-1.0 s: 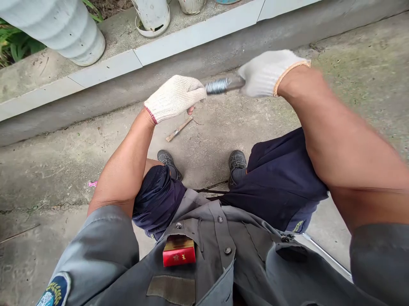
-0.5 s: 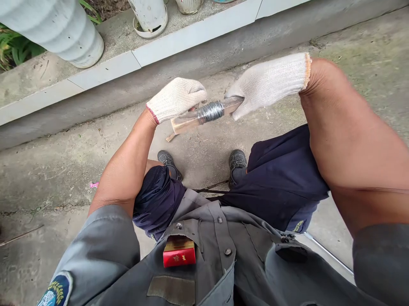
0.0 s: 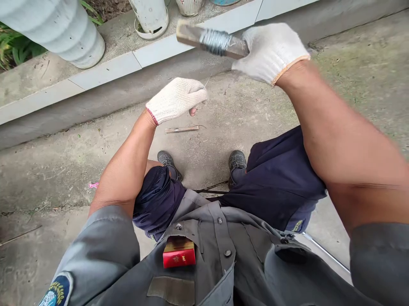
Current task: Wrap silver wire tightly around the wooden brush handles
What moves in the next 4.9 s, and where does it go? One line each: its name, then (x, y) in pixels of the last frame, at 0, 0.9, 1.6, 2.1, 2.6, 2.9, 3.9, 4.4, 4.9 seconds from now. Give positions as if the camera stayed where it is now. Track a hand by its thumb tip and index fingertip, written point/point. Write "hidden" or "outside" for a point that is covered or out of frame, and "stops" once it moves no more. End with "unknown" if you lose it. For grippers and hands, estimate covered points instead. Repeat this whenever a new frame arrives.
large wooden handle wound with silver wire: (220, 43) (217, 54) (206, 74) (221, 66) (208, 86) (196, 50) (212, 100) (215, 112) (217, 122)
left hand: (205, 95)/(201, 109) (199, 90)/(198, 104) (203, 91)/(201, 100) (196, 83)/(191, 99) (207, 98)/(194, 108) (202, 85)/(193, 106) (196, 91)/(190, 101) (204, 89)/(195, 108) (199, 97)/(191, 104)
right hand: (220, 67)/(226, 68) (221, 78)/(231, 74) (221, 100)/(232, 90) (243, 77)/(240, 73) (223, 106)/(233, 94) (209, 78)/(219, 73) (228, 106)/(235, 96) unknown

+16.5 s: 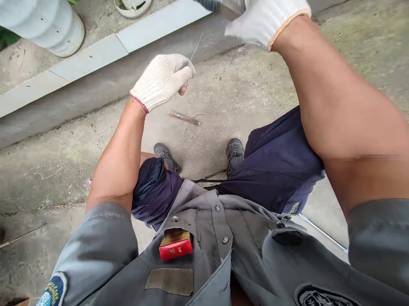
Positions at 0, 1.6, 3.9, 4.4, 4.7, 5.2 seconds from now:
large wooden handle wound with silver wire: hidden (194, 64) (185, 28) (187, 19) (189, 13) (191, 3)
left hand: (190, 72)/(193, 83) (196, 77)/(193, 94) (191, 74)/(186, 96) (192, 83)/(188, 98) (188, 84)/(181, 98) (190, 72)/(186, 94)

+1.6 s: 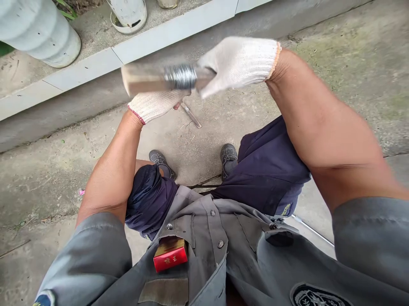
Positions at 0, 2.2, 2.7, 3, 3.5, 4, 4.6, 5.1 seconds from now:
large wooden handle wound with silver wire: (185, 77) (176, 47) (178, 39) (179, 34) (181, 26) (207, 98) hidden hidden
left hand: (187, 89)/(186, 103) (183, 86)/(179, 106) (184, 94)/(181, 107) (180, 95)/(174, 107) (182, 84)/(179, 104) (183, 98)/(176, 109) (183, 88)/(179, 107) (184, 101)/(175, 110)
right hand: (200, 88)/(213, 80) (192, 73)/(210, 73) unknown

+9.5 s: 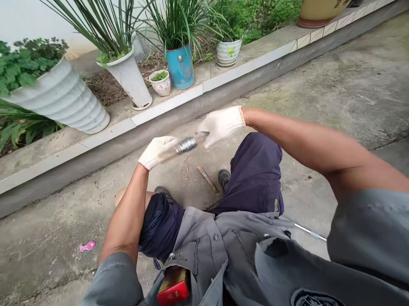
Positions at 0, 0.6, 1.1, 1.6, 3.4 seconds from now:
large wooden handle wound with silver wire: (189, 144) (192, 128) (185, 118) (195, 146) hidden
left hand: (179, 142)/(178, 149) (172, 132)/(171, 140) (181, 136)/(175, 146) (182, 140)/(176, 147) (186, 139)/(185, 146)
right hand: (204, 142)/(208, 136) (207, 127)/(204, 126) (193, 124)/(197, 121) (209, 147)/(210, 144) unknown

